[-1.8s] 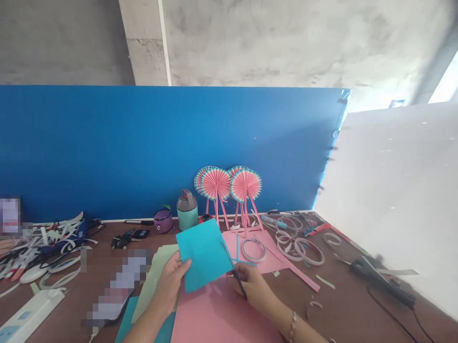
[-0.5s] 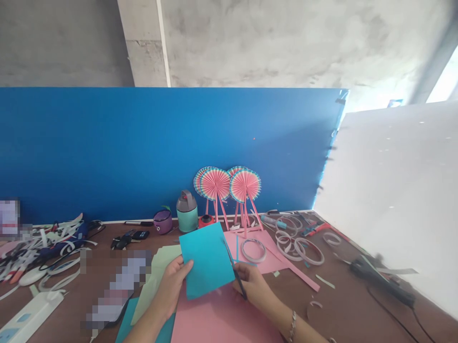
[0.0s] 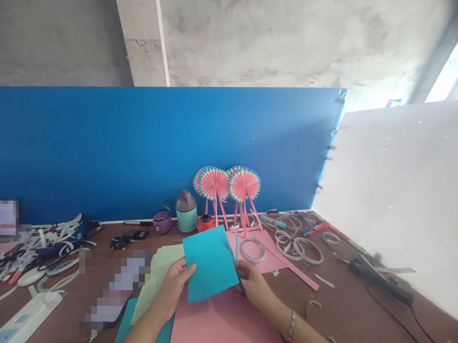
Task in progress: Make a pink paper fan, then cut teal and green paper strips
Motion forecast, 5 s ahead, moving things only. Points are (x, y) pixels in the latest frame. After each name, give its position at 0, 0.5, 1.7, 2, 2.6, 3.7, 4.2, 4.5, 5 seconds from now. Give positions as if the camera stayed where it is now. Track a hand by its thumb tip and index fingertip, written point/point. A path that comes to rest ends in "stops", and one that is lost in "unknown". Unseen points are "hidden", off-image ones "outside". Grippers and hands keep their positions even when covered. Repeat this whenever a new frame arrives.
teal paper sheet: (210, 263) (211, 264) (213, 266) (213, 269) (214, 269) (217, 275) (216, 273) (199, 254) (194, 250)
left hand: (198, 261)/(206, 255) (199, 261)/(206, 254) (200, 263)/(208, 256) (201, 264)/(209, 258) (202, 265)/(209, 259) (205, 267)/(214, 262) (203, 266)/(212, 260) (190, 255)/(194, 249) (185, 252)/(189, 248)
right hand: (233, 281)/(228, 276) (233, 281)/(227, 275) (233, 278)/(227, 275) (231, 276)/(227, 274) (230, 276)/(227, 272) (231, 274)/(229, 270) (232, 275)/(229, 272) (229, 274)/(228, 275) (224, 287)/(225, 285)

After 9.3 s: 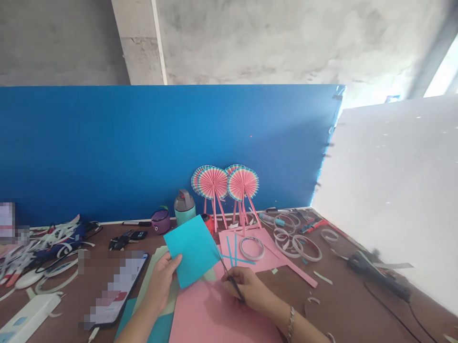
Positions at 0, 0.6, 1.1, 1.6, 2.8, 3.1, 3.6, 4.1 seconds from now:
teal paper sheet: (192, 251) (192, 251) (192, 251) (192, 251) (200, 258) stops
thin teal paper strip: (230, 252) (230, 252) (230, 252) (230, 252) (238, 251) (243, 254) stops
left hand: (185, 252)/(187, 248) (185, 252)/(187, 249) (185, 252)/(187, 249) (185, 252)/(188, 251) (190, 256)/(197, 250) stops

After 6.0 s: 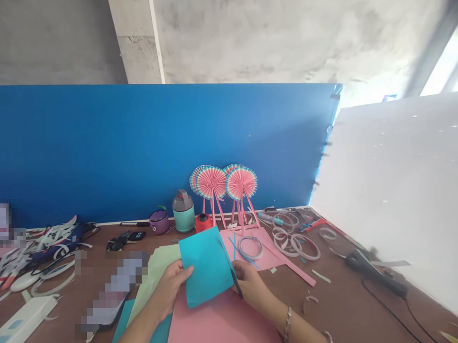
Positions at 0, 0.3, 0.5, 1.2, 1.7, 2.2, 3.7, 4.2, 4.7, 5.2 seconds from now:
teal paper sheet: (205, 266) (206, 266) (206, 266) (211, 275) (212, 276) (213, 276) (195, 256) (193, 255) (190, 253) (187, 250)
black-handled scissors: (233, 272) (233, 273) (233, 272) (234, 270) (235, 271) (236, 273) (239, 256) (239, 261) (258, 245) (233, 274)
thin teal paper strip: hidden hidden hidden hidden hidden hidden (242, 271) (237, 263) (251, 253) (230, 265)
left hand: (197, 263)/(204, 259) (197, 264)/(204, 258) (197, 263)/(204, 258) (203, 269)/(210, 266) (203, 270)/(211, 268) (204, 271)/(212, 268) (190, 259)/(191, 255) (188, 258)/(185, 259) (187, 258)/(185, 254) (183, 255)/(182, 252)
right hand: (231, 284)/(227, 279) (232, 284)/(227, 278) (230, 283)/(227, 279) (227, 276)/(227, 274) (226, 277)/(227, 274) (225, 276)/(227, 276) (242, 255)/(228, 244) (240, 257)/(226, 255) (266, 244)/(241, 237) (235, 284)/(217, 265)

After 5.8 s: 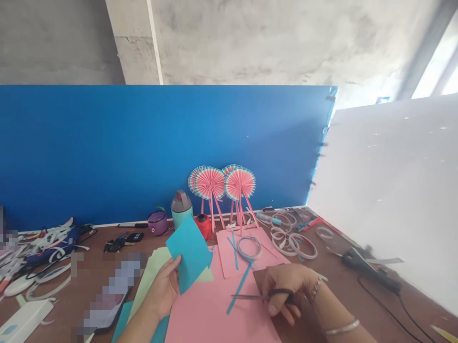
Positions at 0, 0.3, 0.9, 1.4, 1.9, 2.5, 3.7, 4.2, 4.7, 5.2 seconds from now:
black-handled scissors: (263, 297) (263, 276) (257, 267) (265, 285) (254, 264) (260, 254) (250, 270) (264, 255) (250, 265) (258, 265)
thin teal paper strip: (240, 288) (234, 278) (234, 278) (234, 278) (241, 254) (243, 256) (240, 256) (243, 257) (237, 258) (235, 249)
thin teal paper strip: (240, 252) (240, 252) (240, 252) (240, 252) (240, 252) (230, 251) stops
right hand: (272, 315)/(278, 316) (256, 283)/(264, 291) (251, 277)/(260, 286) (268, 301)/(275, 307) (248, 271)/(256, 281) (250, 254)/(253, 265) (246, 275)/(254, 284) (257, 261)/(264, 270) (249, 272)/(257, 282) (252, 272)/(257, 282)

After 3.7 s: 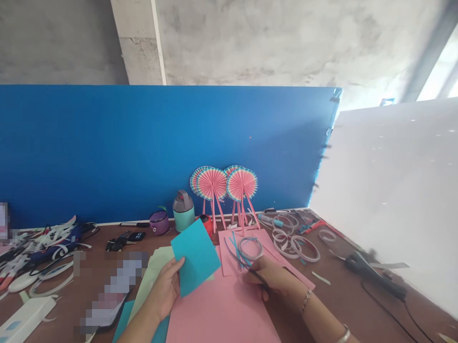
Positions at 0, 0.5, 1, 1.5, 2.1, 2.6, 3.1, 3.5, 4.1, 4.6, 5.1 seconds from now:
black-handled scissors: (251, 272) (266, 257) (251, 267) (260, 267) (240, 268) (235, 275) stops
left hand: (188, 258)/(189, 255) (188, 258)/(189, 253) (188, 258)/(191, 251) (188, 258)/(190, 255) (188, 256)/(191, 258) (187, 254)/(181, 270) (189, 255)/(185, 271) (190, 254)/(190, 267) (189, 256)/(188, 268) (189, 256)/(192, 263) (189, 256)/(189, 267)
right hand: (247, 277)/(255, 286) (259, 263)/(265, 272) (250, 274)/(259, 284) (253, 274)/(258, 284) (239, 281)/(237, 281) (229, 288)/(228, 283) stops

